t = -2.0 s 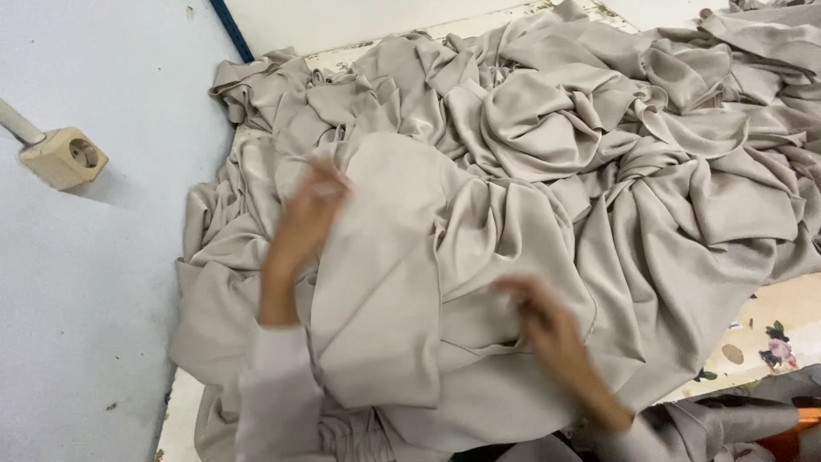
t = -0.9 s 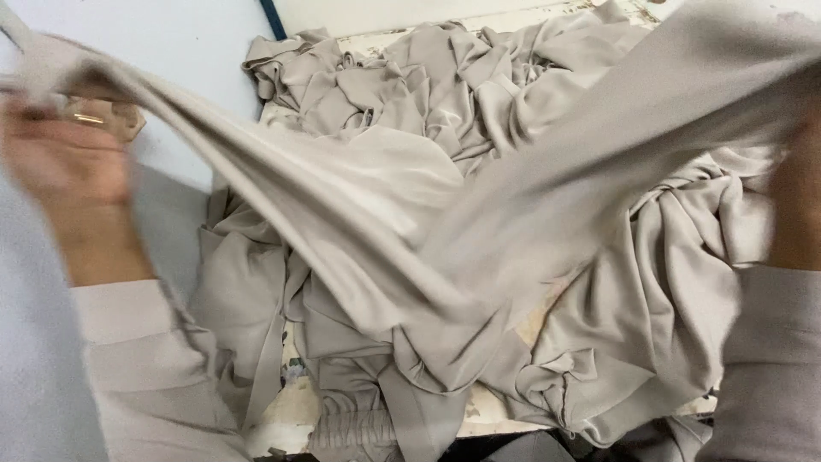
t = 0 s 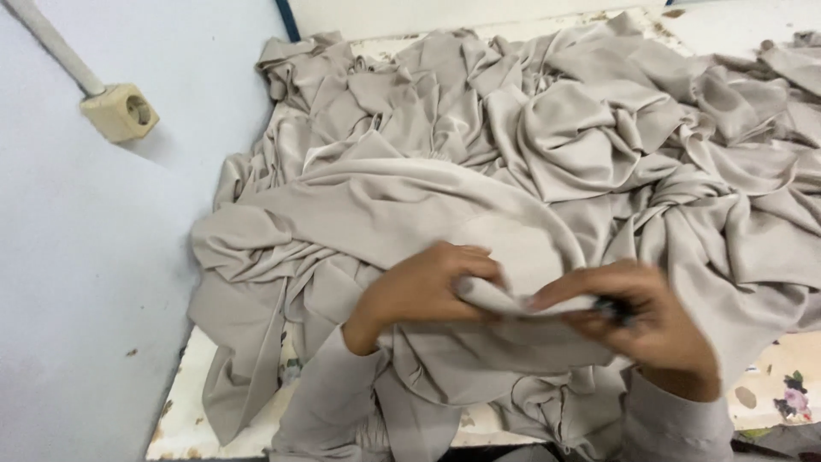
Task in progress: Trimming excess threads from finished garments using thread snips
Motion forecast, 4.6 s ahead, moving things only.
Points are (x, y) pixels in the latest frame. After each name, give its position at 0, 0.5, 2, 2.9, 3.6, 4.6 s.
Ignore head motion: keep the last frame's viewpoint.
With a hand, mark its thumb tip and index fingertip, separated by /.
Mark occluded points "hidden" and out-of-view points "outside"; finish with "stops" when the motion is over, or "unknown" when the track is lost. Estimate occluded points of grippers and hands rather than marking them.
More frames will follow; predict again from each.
beige satin garment: (430, 250) (425, 254) (410, 245) (396, 242) (408, 246) (403, 248)
teal and black thread snips: (613, 309) (584, 210) (544, 198) (532, 230) (564, 322) (593, 349)
left hand: (499, 321)/(514, 289) (335, 209)/(338, 207) (453, 239)/(418, 204) (466, 260)/(451, 233) (516, 317)/(491, 290) (528, 341)/(509, 310)
right hand: (562, 314)/(541, 299) (540, 212)/(540, 207) (505, 211)/(521, 179) (496, 250)/(496, 222) (548, 318)/(565, 301) (553, 345)/(574, 324)

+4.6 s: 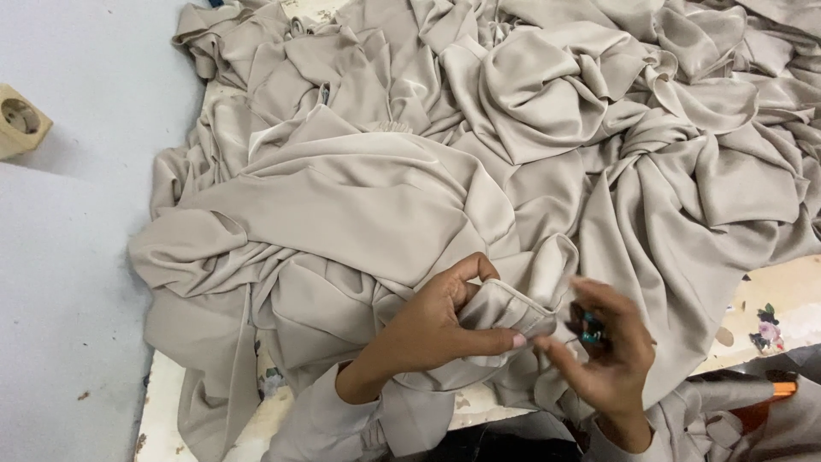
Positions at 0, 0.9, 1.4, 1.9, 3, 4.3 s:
teal and black thread snips: (588, 327) (554, 337) (559, 339) (598, 336) (558, 334) (566, 318)
left hand: (522, 337)/(497, 303) (519, 336)/(500, 312) (524, 340)/(502, 314) (522, 324)/(463, 296) (518, 316)/(517, 292) (527, 327)/(497, 297)
right hand: (544, 327)/(565, 303) (543, 337)/(557, 322) (545, 337)/(561, 319) (571, 334)/(588, 315) (561, 333)/(566, 317) (559, 314)/(569, 304)

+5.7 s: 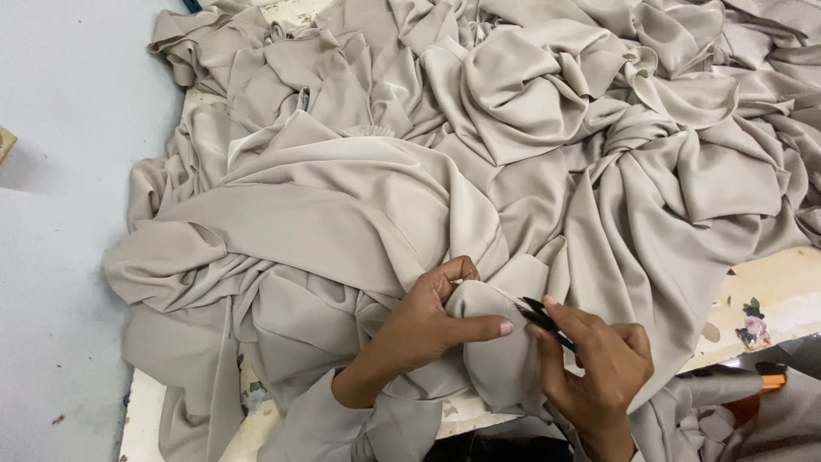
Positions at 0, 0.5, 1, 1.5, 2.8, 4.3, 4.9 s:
beige satin garment: (359, 250) (358, 252) (356, 254) (363, 245) (353, 247) (353, 252) (334, 247)
teal and black thread snips: (545, 321) (532, 317) (551, 326) (576, 321) (528, 330) (533, 301) (524, 304)
left hand: (510, 326)/(468, 303) (507, 324)/(467, 300) (511, 327)/(483, 316) (486, 295)/(452, 288) (482, 328)/(442, 326) (460, 276)/(482, 251) (452, 278)/(480, 255)
right hand: (538, 316)/(548, 304) (538, 314)/(541, 301) (530, 321)/(543, 297) (545, 317)/(565, 290) (517, 325)/(520, 316) (516, 298)/(523, 278) (522, 300)/(528, 283)

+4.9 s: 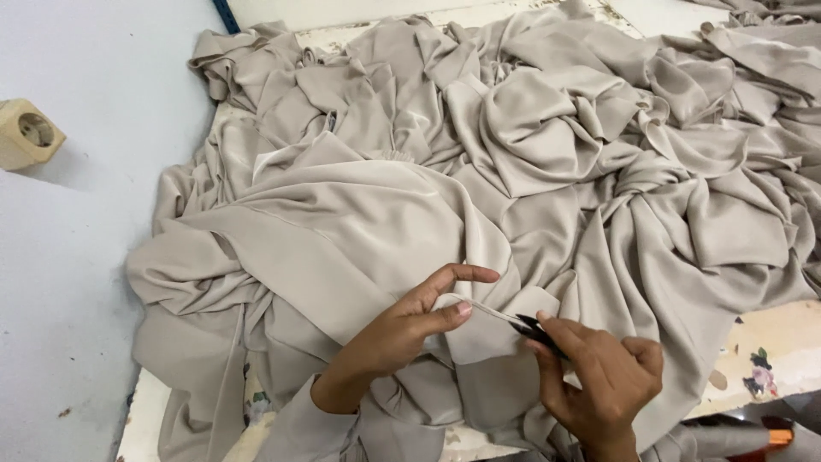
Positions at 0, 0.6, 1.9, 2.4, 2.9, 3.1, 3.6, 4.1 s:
beige satin garment: (359, 263) (369, 264) (373, 362) (360, 334) (358, 318) (353, 318) (383, 317) (371, 307)
teal and black thread snips: (539, 334) (566, 355) outside (495, 453) (545, 415) (565, 401) (684, 332) (572, 371)
left hand: (471, 303)/(498, 282) (469, 314)/(482, 276) outside/(470, 434) (448, 454)/(461, 384) (456, 444)/(453, 402) (433, 445)/(421, 435) (385, 406)/(384, 401) (418, 386)/(410, 371)
right hand: (537, 329)/(544, 313) (520, 351)/(528, 344) outside (511, 453)/(504, 435) (512, 416)/(506, 407) (530, 397)/(532, 389) (665, 299)/(666, 303) (527, 377)/(524, 356)

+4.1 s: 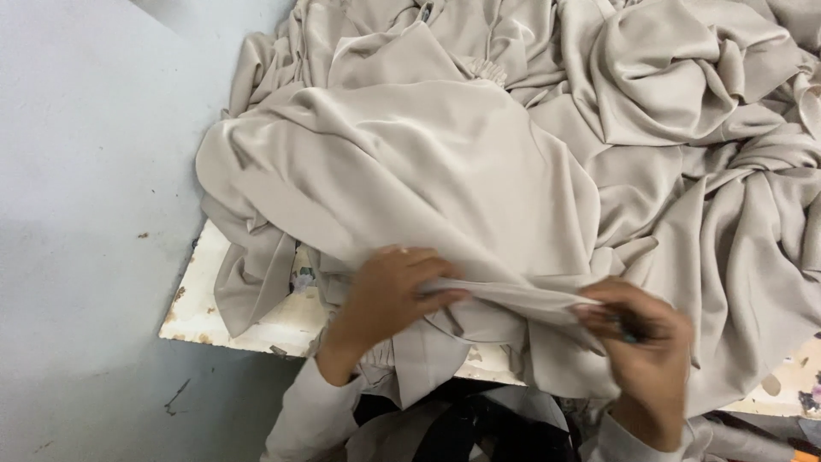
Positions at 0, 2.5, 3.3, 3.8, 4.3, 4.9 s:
beige satin garment: (436, 212) hidden (492, 219) (476, 221) (473, 231) (465, 228)
teal and black thread snips: (631, 326) hidden (673, 303) (685, 329) outside (629, 317)
left hand: (466, 297)/(459, 283) (419, 295)/(396, 262) (382, 210)/(366, 192) (496, 316)/(514, 304) (466, 300)/(470, 299) (457, 320)/(456, 311)

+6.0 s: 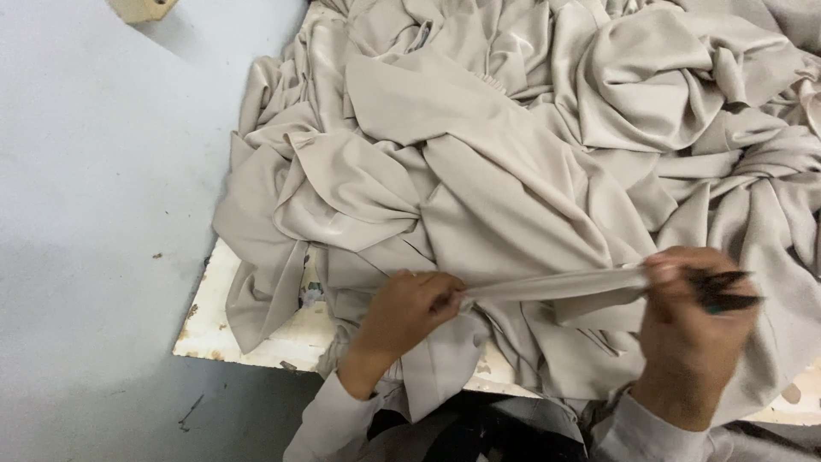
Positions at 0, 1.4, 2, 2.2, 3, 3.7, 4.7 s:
beige satin garment: (494, 244) (516, 242) (482, 237) (486, 233) (484, 265) (477, 267) (489, 243)
teal and black thread snips: (716, 291) (514, 302) (608, 265) (605, 270) hidden hidden (606, 177)
left hand: (464, 301)/(461, 293) (366, 199)/(407, 202) (226, 192)/(236, 169) (195, 211)/(235, 199) (468, 247)/(439, 183) (483, 266)/(473, 218) (520, 201)/(532, 146)
right hand: (656, 263)/(662, 262) (487, 293)/(522, 278) (569, 253)/(570, 261) (564, 271)/(564, 283) outside (485, 172)/(483, 146) (560, 199)/(553, 176)

